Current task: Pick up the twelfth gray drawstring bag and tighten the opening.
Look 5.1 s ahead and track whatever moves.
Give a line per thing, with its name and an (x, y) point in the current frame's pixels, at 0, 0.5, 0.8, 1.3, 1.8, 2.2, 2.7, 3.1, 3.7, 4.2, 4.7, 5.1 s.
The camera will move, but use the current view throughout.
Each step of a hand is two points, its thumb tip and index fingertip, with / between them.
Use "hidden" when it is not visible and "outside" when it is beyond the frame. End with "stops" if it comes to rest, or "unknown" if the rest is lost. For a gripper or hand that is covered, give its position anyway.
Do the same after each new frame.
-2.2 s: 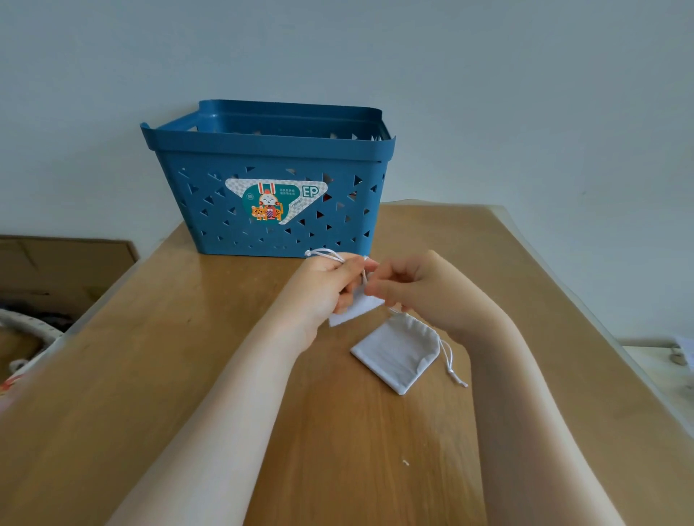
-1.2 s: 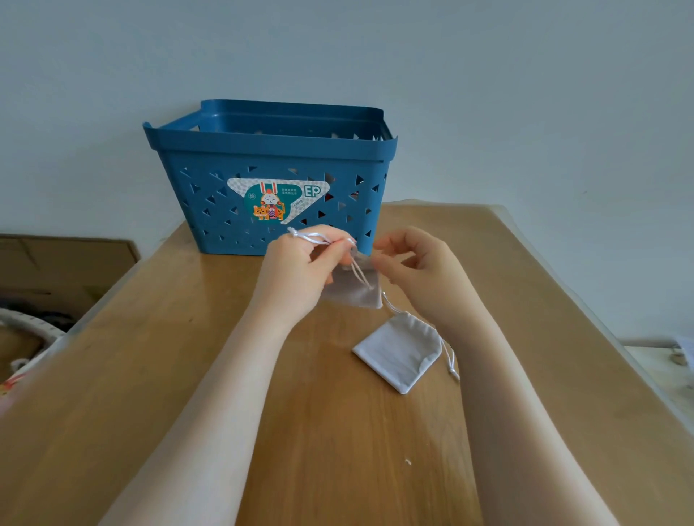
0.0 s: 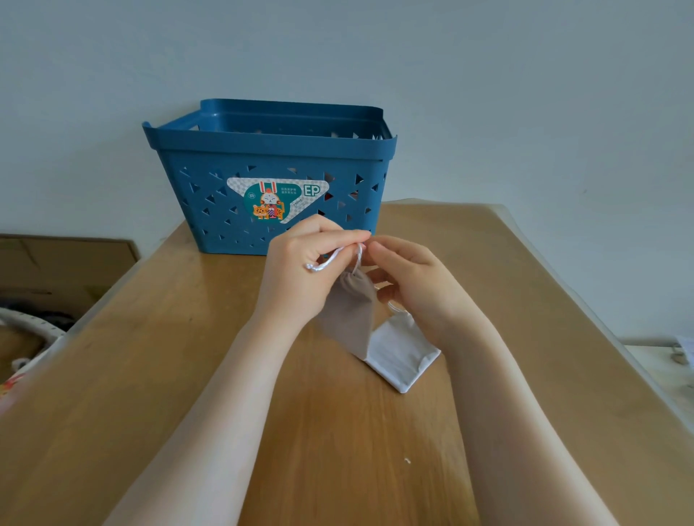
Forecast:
gray drawstring bag: (348, 311) (373, 328) (370, 314) (375, 291) (354, 332) (356, 306) (367, 294) (378, 268) (380, 334) (365, 321) (362, 332) (359, 312)
left hand: (350, 243)/(365, 223) (365, 274)/(386, 268) (346, 232)/(370, 266) (336, 235)/(323, 279) (362, 256)/(374, 273) (366, 246)/(384, 266) (385, 260)/(401, 261) (378, 246)/(393, 262) (388, 279)/(392, 304) (363, 262)/(358, 289) (364, 257)/(362, 288) (349, 250)/(343, 275)
right hand: (367, 248)/(342, 246) (394, 261)/(375, 284) (403, 231)/(414, 270) (443, 222)/(433, 242) (365, 270)/(365, 296) (374, 262)/(371, 274) (384, 252)/(385, 257) (421, 247)/(397, 236) (405, 244)/(380, 239) (389, 239)/(372, 229) (372, 243)/(381, 186) (361, 262)/(354, 253)

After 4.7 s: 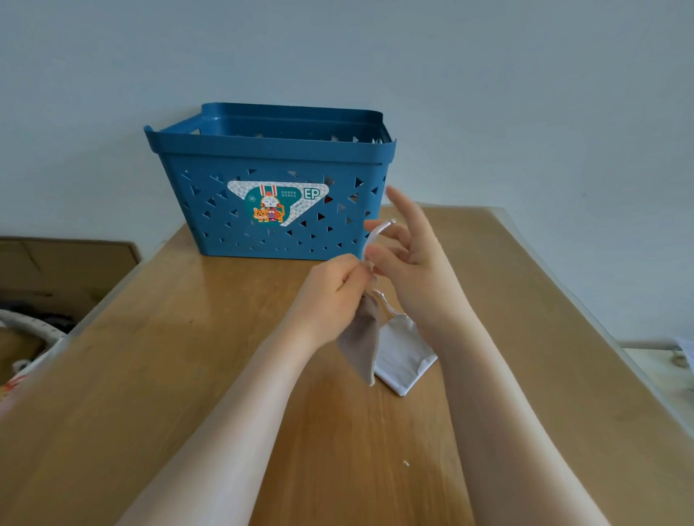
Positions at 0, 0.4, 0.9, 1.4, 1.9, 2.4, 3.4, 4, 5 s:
gray drawstring bag: (361, 334) (359, 314) (366, 313) (363, 319) (360, 305) (365, 282) (375, 225) (370, 243) (379, 229)
left hand: (363, 260)/(362, 291) (348, 253)/(343, 277) (360, 251)/(367, 279) (370, 254)/(377, 270) (363, 252)/(366, 255) (366, 245)/(365, 249) (366, 233)/(370, 243) (361, 251)/(367, 260) (379, 221)/(392, 218)
right hand: (371, 246)/(380, 190) (360, 264)/(353, 256) (364, 267)/(349, 253) (378, 262)/(377, 255) (380, 253)/(367, 252) (375, 259)/(374, 274) (374, 243)/(369, 239) (400, 238)/(411, 233) (379, 222)/(370, 228)

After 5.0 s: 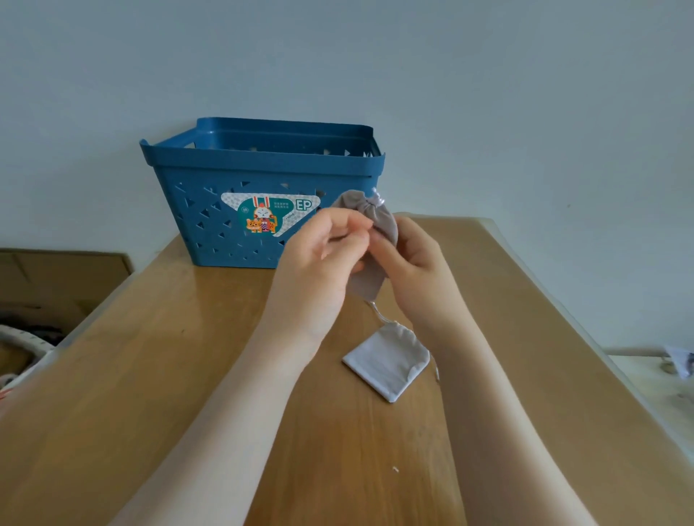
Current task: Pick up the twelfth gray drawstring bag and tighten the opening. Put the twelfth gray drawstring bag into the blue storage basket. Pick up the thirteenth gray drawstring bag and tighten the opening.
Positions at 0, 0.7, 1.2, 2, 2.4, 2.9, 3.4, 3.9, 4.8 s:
gray drawstring bag: (367, 239) (378, 275) (328, 138) hidden hidden hidden hidden hidden hidden
gray drawstring bag: (388, 361) (388, 361) (388, 361) (388, 361) (387, 362) (386, 329) (381, 278) (350, 289) (344, 280)
left hand: (365, 231)/(378, 228) (368, 287)/(376, 263) (305, 136)/(315, 98) (341, 229)/(354, 228) (362, 313)/(374, 319) (384, 292)/(378, 288) (336, 230)/(366, 246) (312, 232)/(336, 246) (277, 231)/(296, 252)
right hand: (367, 232)/(358, 237) (381, 238)/(368, 247) (386, 173)/(375, 181) (387, 233)/(380, 241) (422, 338)/(424, 333) (403, 299)/(408, 301) (401, 260)/(389, 236) (406, 239)/(422, 274) (422, 251)/(422, 272)

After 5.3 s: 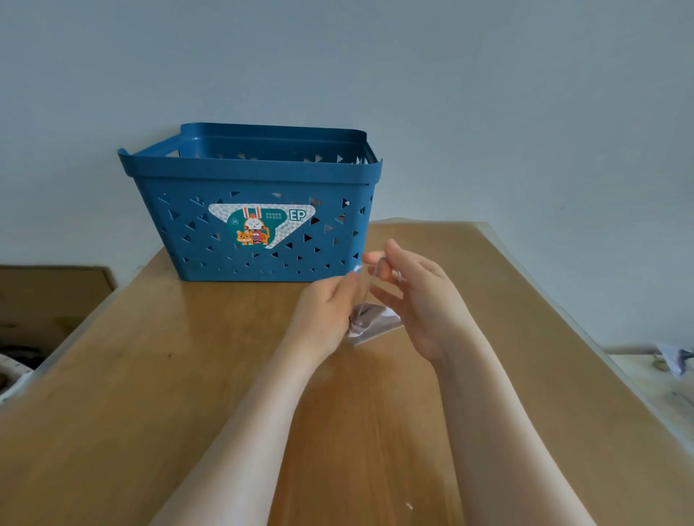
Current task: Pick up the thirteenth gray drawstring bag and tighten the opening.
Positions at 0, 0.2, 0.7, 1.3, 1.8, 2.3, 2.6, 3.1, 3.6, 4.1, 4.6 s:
gray drawstring bag: (373, 322) (383, 336) (379, 326) (366, 309) (373, 301) (367, 333) (373, 332) (379, 312) (385, 304) (379, 330) (362, 333)
left hand: (353, 269)/(341, 303) (373, 305)/(370, 324) (367, 282)/(366, 320) (349, 266)/(369, 306) (373, 300)/(369, 312) (359, 315)/(366, 318) (358, 304)/(363, 309) (382, 285)/(384, 275) (337, 268)/(363, 252) (338, 257)/(350, 263) (380, 265)/(376, 267)
right hand: (383, 241)/(387, 281) (347, 257)/(356, 305) (364, 274)/(346, 276) (372, 280)/(372, 303) (375, 300)/(346, 277) (367, 323)/(357, 326) (370, 307)/(369, 323) (379, 274)/(367, 292) (430, 260)/(426, 264) (398, 259)/(383, 269) (376, 264)/(374, 284)

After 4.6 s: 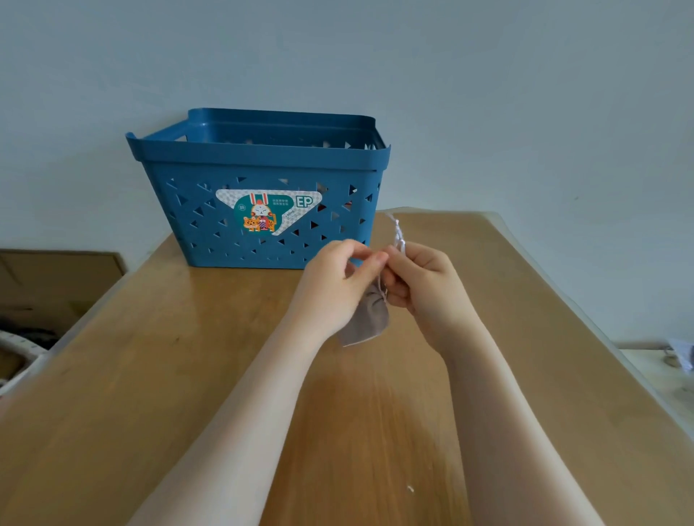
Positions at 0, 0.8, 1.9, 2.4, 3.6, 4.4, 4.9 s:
gray drawstring bag: (367, 318) (390, 298) (372, 350) (384, 311) (368, 304) (381, 296) (405, 266)
left hand: (386, 252)/(382, 254) (372, 247)/(363, 268) (405, 284)/(379, 319) (356, 251)/(354, 279) (369, 252)/(367, 261) (382, 247)/(372, 256) (376, 248)/(385, 260)
right hand: (382, 250)/(380, 270) (410, 243)/(386, 265) (388, 231)/(380, 273) (385, 261)/(364, 255) (382, 265)/(376, 276) (385, 253)/(377, 261) (430, 248)/(453, 251)

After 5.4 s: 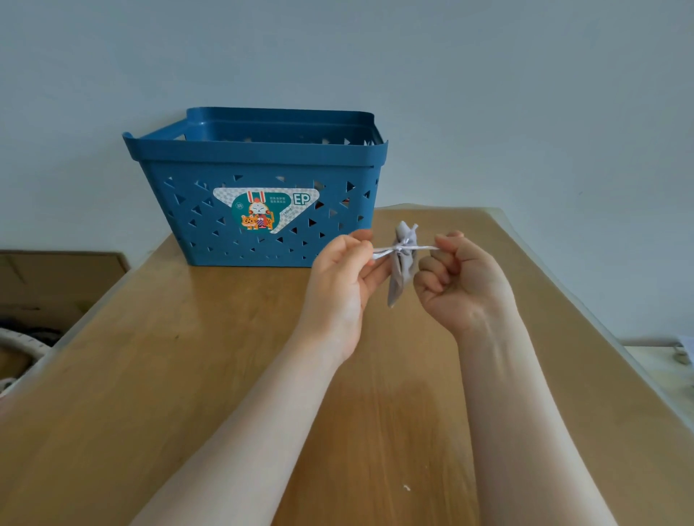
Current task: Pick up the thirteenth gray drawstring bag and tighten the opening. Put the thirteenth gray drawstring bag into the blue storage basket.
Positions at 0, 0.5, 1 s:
gray drawstring bag: (401, 262) (364, 277) (358, 245)
left hand: (369, 247)/(372, 259) (331, 215)/(347, 234) (368, 277)/(371, 227)
right hand: (427, 251)/(450, 242) (379, 259)/(370, 257) (363, 218)/(370, 236)

